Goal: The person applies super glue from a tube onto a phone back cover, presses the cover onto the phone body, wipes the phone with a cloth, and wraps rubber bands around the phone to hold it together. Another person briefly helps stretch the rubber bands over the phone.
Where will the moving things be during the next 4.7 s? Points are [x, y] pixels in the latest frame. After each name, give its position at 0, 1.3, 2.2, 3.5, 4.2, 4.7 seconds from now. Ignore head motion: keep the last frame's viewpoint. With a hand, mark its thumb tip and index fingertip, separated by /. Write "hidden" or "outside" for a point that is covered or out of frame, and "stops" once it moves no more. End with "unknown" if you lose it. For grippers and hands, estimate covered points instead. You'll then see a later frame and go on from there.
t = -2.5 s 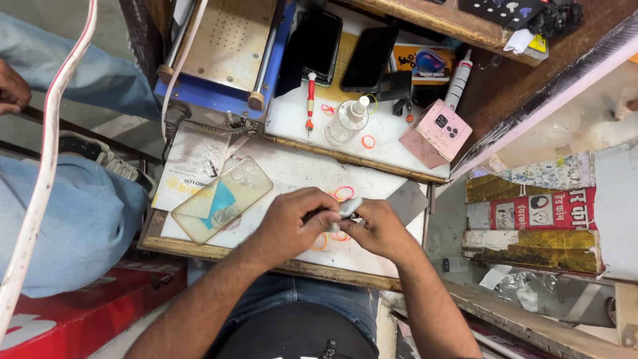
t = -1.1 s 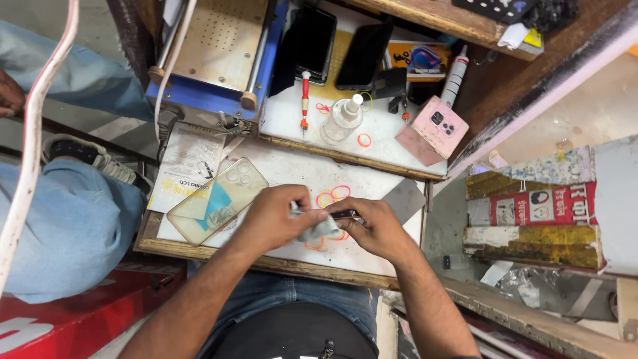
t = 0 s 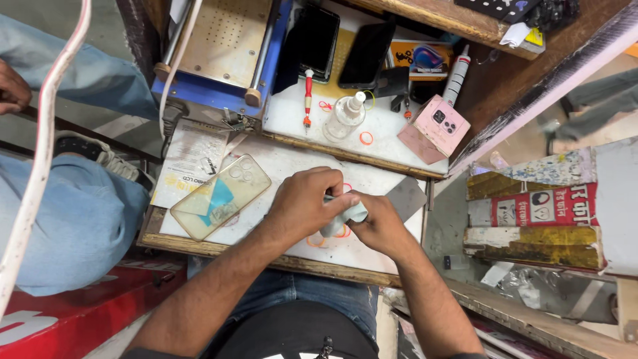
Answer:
black smartphone with rubber bands: hidden [340, 214] [325, 212] [325, 209] [322, 208] [320, 211]
small grey-blue cloth: [345, 213] [340, 214] [304, 200] hidden hidden hidden
left hand: [353, 204]/[329, 201] [336, 211]/[321, 206] [297, 212]/[306, 196] [308, 216]/[320, 199] [321, 226]/[333, 209] [311, 220]/[323, 204]

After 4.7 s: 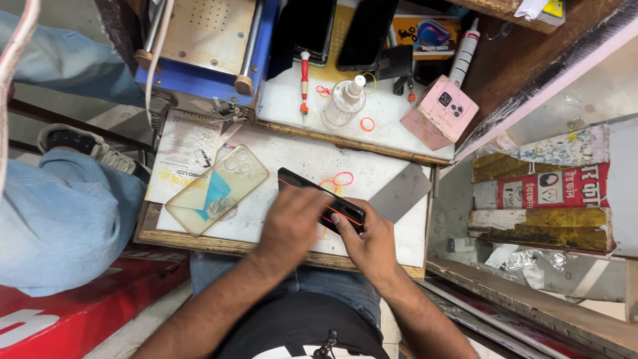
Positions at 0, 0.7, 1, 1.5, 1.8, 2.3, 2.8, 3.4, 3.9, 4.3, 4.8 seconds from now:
small grey-blue cloth: hidden hidden hidden hidden [267, 176] [305, 187] [303, 175] [300, 160] [268, 162] [244, 163] [218, 163]
left hand: [311, 210]/[324, 194] [319, 217]/[331, 201] [318, 215]/[329, 198] [328, 204]/[328, 195] [301, 180]/[293, 175] [327, 196]/[318, 188] [306, 188]/[310, 180] [338, 200]/[348, 191] [293, 179]/[294, 171] [283, 174]/[283, 169] [225, 166]/[221, 158]
right hand: [336, 215]/[344, 201] [335, 216]/[343, 200] [336, 215]/[342, 198] [335, 214]/[339, 200] [336, 215]/[341, 199] [337, 214]/[342, 198] [341, 207]/[344, 193] [347, 208]/[348, 195] stops

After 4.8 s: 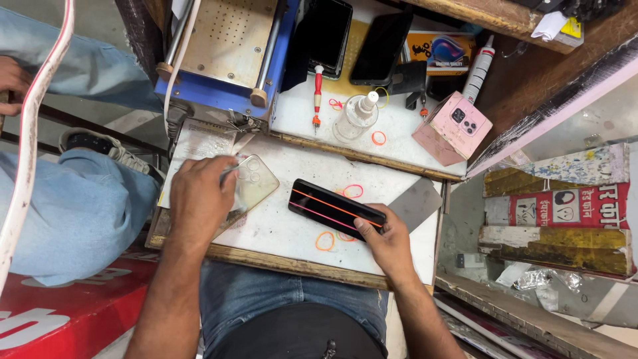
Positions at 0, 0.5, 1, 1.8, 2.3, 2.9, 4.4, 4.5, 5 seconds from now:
small grey-blue cloth: [229, 172] [233, 148] [221, 183] stops
left hand: [236, 174]/[232, 165] [250, 133]/[239, 127] [285, 188]/[287, 180] [294, 189]/[296, 184] [298, 188]/[301, 182] [304, 191]/[311, 184] [309, 194]/[299, 189] [316, 194]/[297, 187] [256, 130]/[242, 125]
right hand: [357, 220]/[360, 209] [357, 225]/[360, 212] [365, 217]/[367, 208] [364, 220]/[367, 211] [364, 219]/[368, 210] [365, 218]/[368, 208] stops

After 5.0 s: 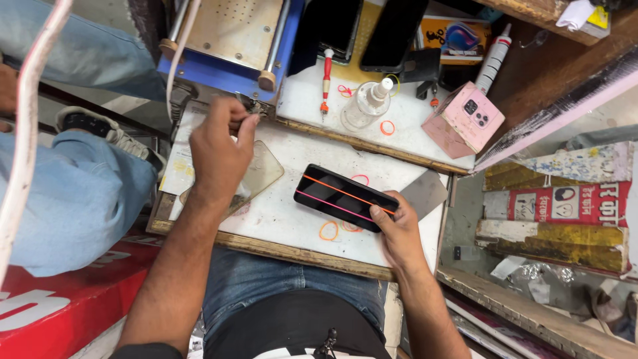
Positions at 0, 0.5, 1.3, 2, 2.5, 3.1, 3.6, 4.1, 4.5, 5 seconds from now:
black smartphone with rubber bands: [346, 198] [308, 195] [319, 220] [315, 221] [314, 221] [298, 201] [301, 197] [316, 187] [326, 175] [329, 177]
left hand: [261, 116]/[247, 109] [310, 184]/[304, 163] [321, 211]/[313, 179] [321, 209]/[312, 178] [320, 206]/[314, 178] [297, 182]/[292, 160] [300, 179]/[292, 159] [296, 192]/[305, 181] [309, 210]/[312, 182] [307, 209]/[312, 185]
right hand: [373, 207]/[372, 200] [331, 215]/[329, 207] [358, 189]/[346, 183] [350, 197]/[347, 178] [348, 204]/[344, 177] [327, 237]/[323, 201] [329, 226]/[327, 220] [332, 220]/[315, 213] [325, 226]/[328, 196] [324, 231]/[326, 196]

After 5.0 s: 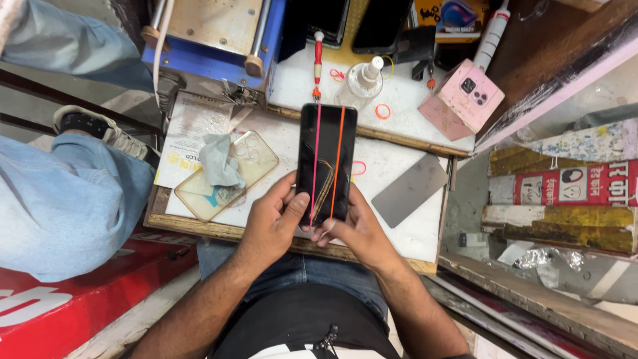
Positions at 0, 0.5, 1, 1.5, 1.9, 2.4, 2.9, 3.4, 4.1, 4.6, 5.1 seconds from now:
black smartphone with rubber bands: [326, 166] [326, 187] [396, 142] [363, 157] [259, 198] [305, 210] [320, 234] [314, 185] [341, 182] [337, 180] [350, 201]
pink rubber band: [357, 168] [357, 168] [357, 168] [357, 168] [357, 168] [364, 173] [361, 173] [358, 173] [357, 175] [357, 166] [374, 198]
left hand: [305, 198]/[309, 175] [306, 181]/[303, 168] [349, 227]/[346, 205] [336, 210]/[335, 181] [264, 178]/[258, 156] [310, 194]/[314, 176] [324, 223]/[343, 198] [313, 183]/[310, 162] [332, 185]/[331, 171] [342, 206]/[341, 161] [340, 223]/[353, 180]
right hand: [323, 220]/[324, 185] [332, 224]/[319, 197] [385, 187]/[378, 169] [354, 195]/[350, 174] [355, 187]/[354, 181] [372, 173]/[367, 178] [345, 201]/[335, 202] [454, 154]/[448, 163] [434, 164]/[397, 147] [358, 196]/[355, 181] [382, 145]/[369, 174]

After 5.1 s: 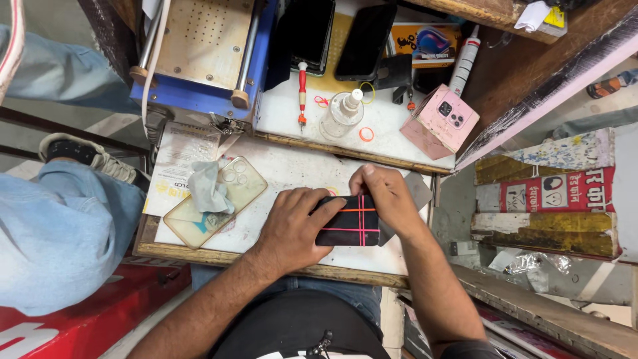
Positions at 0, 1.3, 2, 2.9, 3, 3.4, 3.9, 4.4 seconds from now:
black smartphone with rubber bands: [339, 220] [318, 200] [318, 206] stops
pink rubber band: [361, 219] [339, 190] [339, 195] [348, 199] stops
left hand: [330, 242]/[341, 200] [315, 229]/[316, 183] [317, 230]/[313, 186] [320, 233]/[321, 193] stops
right hand: [367, 165]/[357, 192] [362, 210]/[351, 188] [350, 220]/[358, 185] [382, 200]/[346, 208] [341, 220]/[347, 195] [341, 215]/[347, 195] [337, 225]/[342, 191] [368, 201]/[347, 190]

